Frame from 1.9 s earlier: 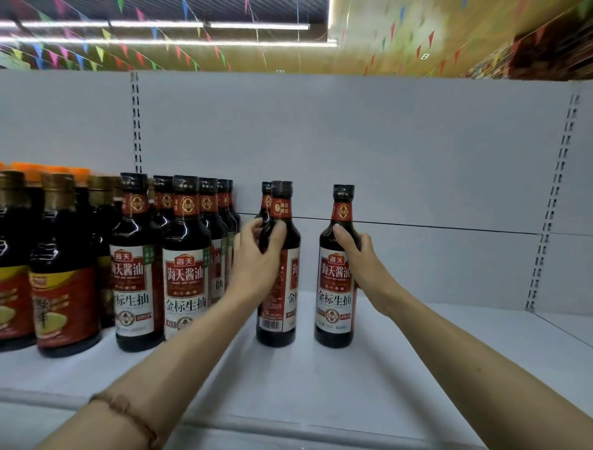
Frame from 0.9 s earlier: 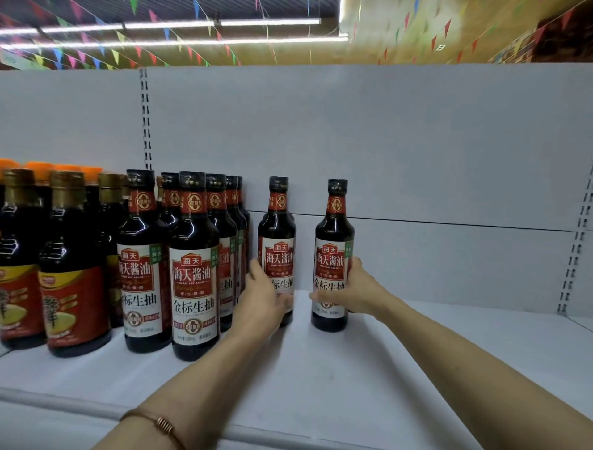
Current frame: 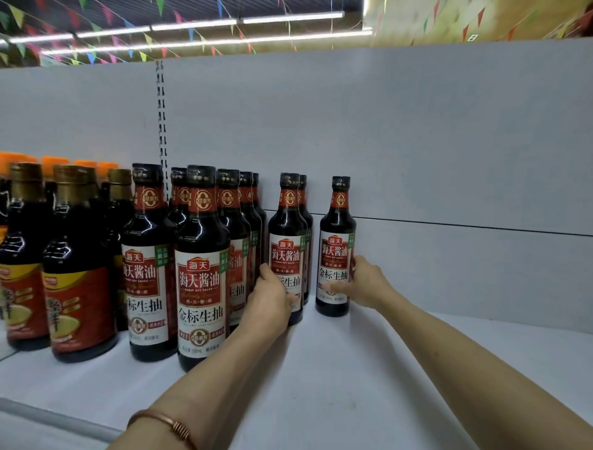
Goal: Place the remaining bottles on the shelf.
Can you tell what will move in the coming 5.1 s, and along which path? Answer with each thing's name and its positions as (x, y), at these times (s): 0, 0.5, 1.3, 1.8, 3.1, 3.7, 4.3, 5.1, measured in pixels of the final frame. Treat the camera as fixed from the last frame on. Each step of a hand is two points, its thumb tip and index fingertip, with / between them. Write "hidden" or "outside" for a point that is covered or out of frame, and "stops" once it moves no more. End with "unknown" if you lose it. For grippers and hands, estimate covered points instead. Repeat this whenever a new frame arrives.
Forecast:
dark soy sauce bottle with black cap: (287, 250) (286, 249) (286, 249) (289, 274) hidden hidden hidden hidden
dark soy sauce bottle with black cap: (335, 247) (334, 245) (334, 244) (348, 272) hidden hidden hidden hidden
left hand: (288, 294)/(269, 269) (291, 295)/(271, 269) (305, 294)/(266, 265) (280, 309)/(284, 301) unknown
right hand: (324, 287)/(340, 266) (320, 284)/(337, 264) (324, 279)/(347, 274) (302, 271)/(305, 267) unknown

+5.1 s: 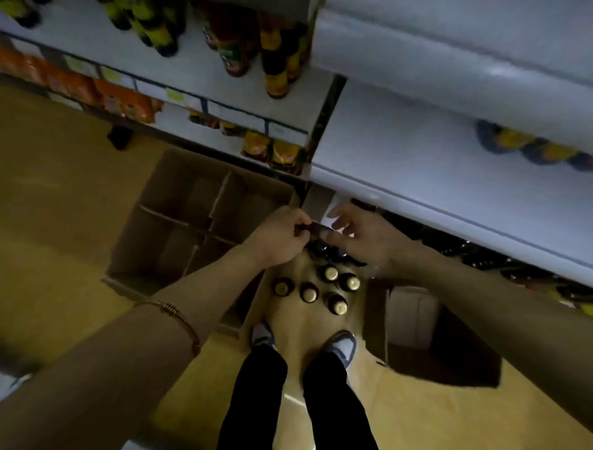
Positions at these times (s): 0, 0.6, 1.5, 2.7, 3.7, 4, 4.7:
dark soy sauce bottle with black cap: hidden (302, 241) (301, 241) (285, 225) hidden hidden hidden
dark soy sauce bottle with black cap: (320, 249) (320, 249) (317, 248) (320, 216) hidden hidden hidden
left hand: (307, 230)/(310, 222) (298, 257)/(305, 227) (306, 246)/(307, 233) (294, 218)/(297, 213) unknown
right hand: (322, 234)/(329, 218) (315, 263)/(314, 237) (318, 260)/(309, 245) (309, 209)/(312, 205) unknown

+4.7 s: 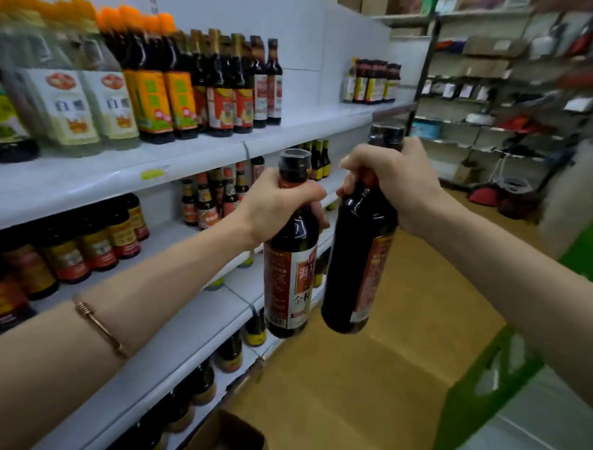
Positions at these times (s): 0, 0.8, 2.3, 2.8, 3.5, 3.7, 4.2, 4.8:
dark soy sauce bottle with black cap: (291, 246) (362, 142) (317, 75) (301, 84) (297, 85) (301, 83) (293, 84) (283, 84)
dark soy sauce bottle with black cap: (364, 232) (402, 126) (331, 72) (316, 84) (307, 85) (307, 85) (303, 84) (294, 84)
left hand: (324, 194)/(322, 217) (382, 112)/(379, 124) (324, 51)/(323, 60) (304, 58)/(305, 69) (301, 54)/(295, 57) (307, 53)/(299, 59) (303, 87)/(284, 66) (292, 86)/(272, 66)
right hand: (343, 162)/(350, 176) (392, 84)/(397, 90) (323, 44)/(327, 47) (306, 57)/(311, 64) (300, 60)/(300, 70) (300, 61)/(299, 70) (301, 64)/(296, 71) (292, 64)/(286, 68)

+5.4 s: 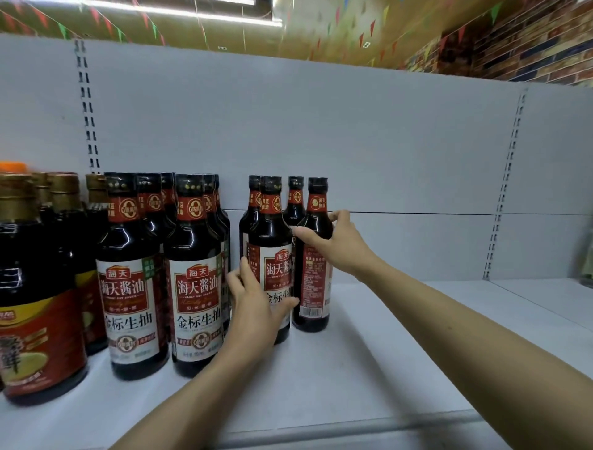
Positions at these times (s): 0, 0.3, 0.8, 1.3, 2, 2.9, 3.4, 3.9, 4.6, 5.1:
dark soy sauce bottle with black cap: (270, 262) (263, 259) (265, 256) (266, 257) (265, 256) (263, 260) (268, 283) hidden hidden hidden
dark soy sauce bottle with black cap: (313, 256) (319, 253) (311, 253) (303, 247) (300, 246) (302, 249) (302, 249) hidden hidden hidden
left hand: (297, 297)/(245, 253) (283, 291)/(232, 251) (281, 290)/(235, 252) (279, 292)/(244, 258) (280, 292)/(240, 256) (280, 303)/(240, 278) outside/(156, 428) unknown
right hand: (293, 225)/(322, 218) (313, 220)/(325, 221) (302, 269)/(318, 220) (287, 258)/(311, 234) (283, 253)/(315, 236) (307, 273)/(317, 243) (140, 407)/(146, 372) unknown

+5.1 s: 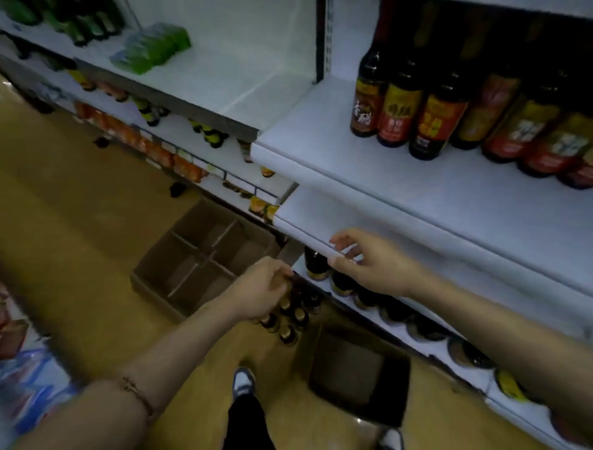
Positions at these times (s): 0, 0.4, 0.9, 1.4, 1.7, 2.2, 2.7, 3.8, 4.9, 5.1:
dark soy sauce bottle with black cap: hidden (295, 287) (295, 287) (300, 292) (300, 292) (294, 285) (284, 258) hidden hidden hidden
dark soy sauce bottle with black cap: (312, 301) (312, 301) (312, 301) (316, 298) (316, 298) (316, 299) (315, 269) hidden hidden hidden
left hand: (286, 279)/(293, 270) (280, 272)/(287, 268) (291, 290)/(296, 278) (297, 298)/(305, 286) (304, 301)/(308, 291) (302, 291)/(299, 287) (302, 254)/(297, 258) unknown
right hand: (327, 256)/(328, 239) (303, 260)/(311, 253) (304, 287)/(310, 280) (306, 306)/(318, 294) (302, 295)/(311, 292) (309, 296)/(312, 289) (308, 260)/(307, 254) unknown

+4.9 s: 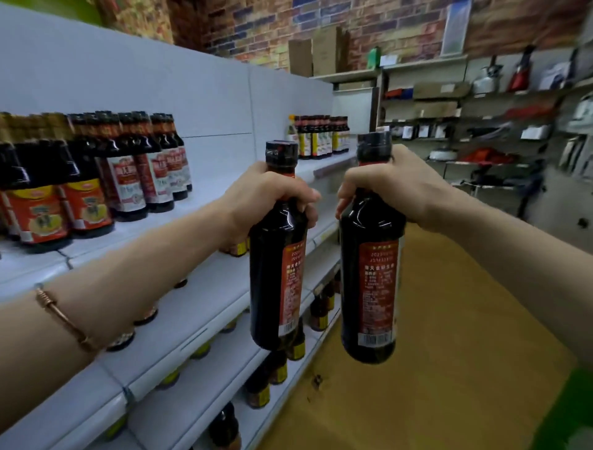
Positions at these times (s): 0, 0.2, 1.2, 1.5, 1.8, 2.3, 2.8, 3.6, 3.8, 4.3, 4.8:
dark soy sauce bottle with black cap: (279, 247) (301, 202) (242, 142) (212, 139) (202, 147) (194, 155) (193, 156) (191, 157) stops
dark soy sauce bottle with black cap: (372, 249) (366, 195) (272, 137) (241, 137) (229, 145) (217, 152) (216, 152) (207, 152) (205, 153) (202, 154) (195, 154)
left hand: (316, 201)/(301, 208) (328, 168)/(319, 174) (250, 118)/(251, 120) (218, 116)/(221, 119) (206, 126)/(209, 128) (192, 132)/(197, 135) (196, 122)/(174, 114) (189, 131)/(168, 122) (207, 163)/(169, 132) (199, 168)/(176, 135) (195, 169)/(172, 135)
right hand: (334, 186)/(343, 196) (338, 148)/(344, 158) (249, 108)/(251, 111) (221, 110)/(221, 114) (209, 120)/(209, 125) (198, 128)/(199, 136) (204, 132)/(201, 138) (195, 129)/(196, 136) (195, 148)/(195, 135) (201, 169)/(195, 153) (191, 168)/(189, 154)

